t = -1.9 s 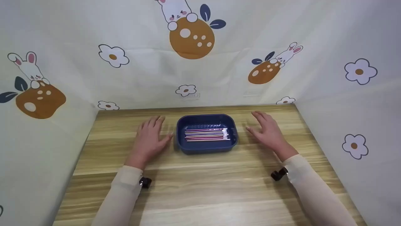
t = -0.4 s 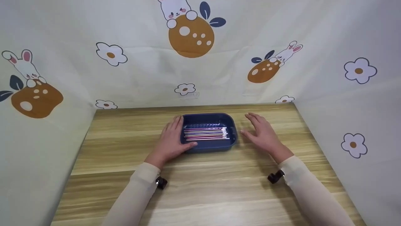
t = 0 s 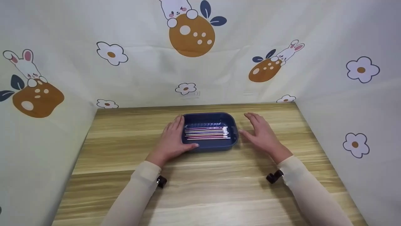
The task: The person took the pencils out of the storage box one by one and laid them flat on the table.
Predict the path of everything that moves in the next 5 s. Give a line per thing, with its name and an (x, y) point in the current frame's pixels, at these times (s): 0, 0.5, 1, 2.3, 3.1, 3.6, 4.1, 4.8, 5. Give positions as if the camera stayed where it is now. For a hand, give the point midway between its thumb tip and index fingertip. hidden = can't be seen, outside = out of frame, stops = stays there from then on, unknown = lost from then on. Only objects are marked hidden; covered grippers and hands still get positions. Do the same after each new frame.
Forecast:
yellow pencil: (208, 138) (208, 138) (208, 138) (208, 139) (208, 142) (208, 137) (213, 131) (235, 123) (240, 122)
right hand: (239, 124) (221, 127) (206, 139) (204, 141) (204, 143) (205, 139) (210, 134) (231, 125) (237, 124)

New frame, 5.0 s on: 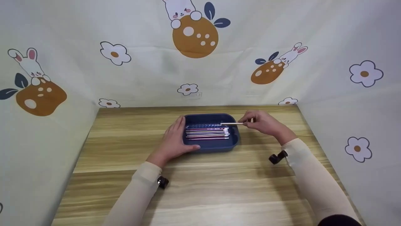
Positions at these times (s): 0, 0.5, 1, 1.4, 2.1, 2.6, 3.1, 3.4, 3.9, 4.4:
yellow pencil: (242, 124) (254, 121) (260, 119) (261, 119) (259, 122) stops
right hand: (239, 125) (251, 123) (257, 122) (258, 122) (256, 124) (255, 125) (254, 125) (252, 126) (252, 121) (240, 119)

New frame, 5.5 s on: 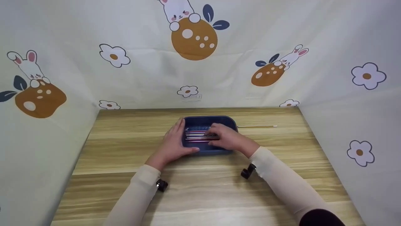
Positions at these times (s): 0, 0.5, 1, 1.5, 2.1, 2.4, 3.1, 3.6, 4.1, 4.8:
red and dark blue pencil: (208, 141) (208, 141) (208, 141) (209, 142) (209, 142) (209, 140) (214, 135) (228, 129) (243, 128) (259, 127)
right hand: (204, 142) (202, 143) (203, 145) (204, 145) (204, 145) (204, 143) (211, 137) (224, 131) (238, 131) (254, 129)

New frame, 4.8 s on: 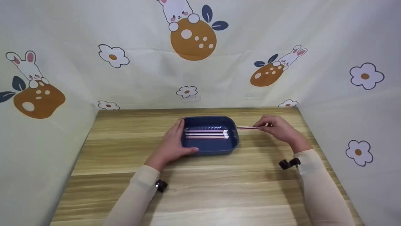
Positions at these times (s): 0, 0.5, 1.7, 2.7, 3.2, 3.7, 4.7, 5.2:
right hand: (253, 129) (256, 129) (254, 132) (253, 132) (251, 129) (238, 126) (208, 139) (206, 140)

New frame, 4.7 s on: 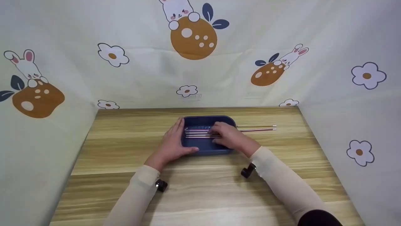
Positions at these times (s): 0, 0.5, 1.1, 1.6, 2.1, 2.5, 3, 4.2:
pinkish-red pencil: (207, 137) (207, 137) (207, 137) (208, 138) (208, 140) (208, 137) (210, 135) (233, 132)
right hand: (208, 139) (206, 140) (206, 141) (206, 142) (205, 142) (206, 139) (209, 138) (230, 135)

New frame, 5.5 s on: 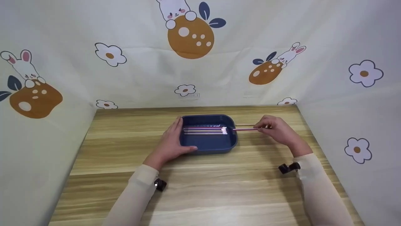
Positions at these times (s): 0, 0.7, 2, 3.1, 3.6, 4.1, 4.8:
right hand: (253, 131) (261, 130) (258, 135) (256, 135) (246, 130) (226, 128) (207, 135)

